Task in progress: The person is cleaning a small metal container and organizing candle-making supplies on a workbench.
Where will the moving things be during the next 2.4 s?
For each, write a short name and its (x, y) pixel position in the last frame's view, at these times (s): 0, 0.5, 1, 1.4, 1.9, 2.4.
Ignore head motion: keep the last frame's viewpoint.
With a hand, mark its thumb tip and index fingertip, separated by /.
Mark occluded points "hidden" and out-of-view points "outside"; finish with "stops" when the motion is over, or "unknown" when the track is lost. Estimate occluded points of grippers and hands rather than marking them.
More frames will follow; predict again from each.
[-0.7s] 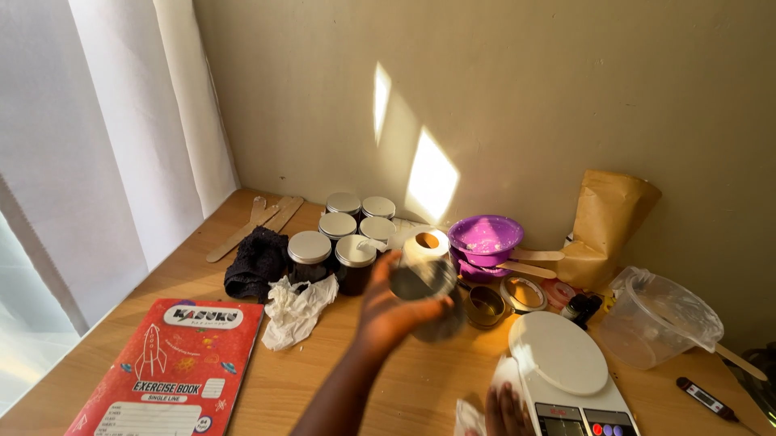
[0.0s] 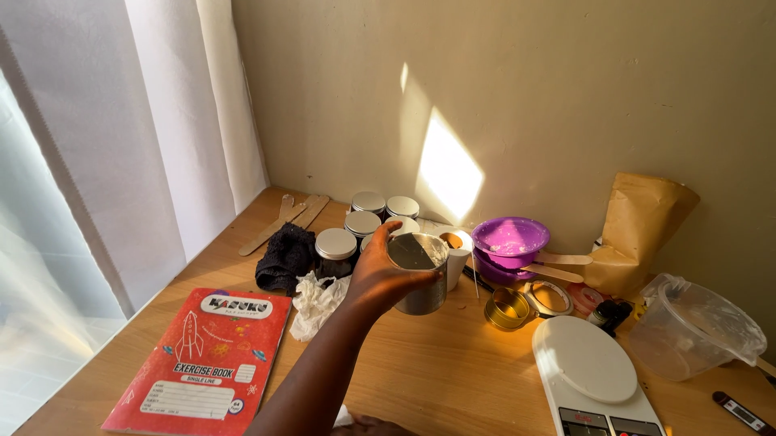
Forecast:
small metal pouring container: (418, 271) (437, 317) (433, 300) (416, 314) stops
small white tissue wad: (343, 417) (395, 375) (438, 341) (468, 316) (473, 362) (470, 356)
left hand: (436, 274)/(401, 226) (446, 331)/(431, 268) (452, 313)/(422, 254) (434, 328)/(403, 268) (448, 335)/(416, 275) (486, 364)/(470, 320)

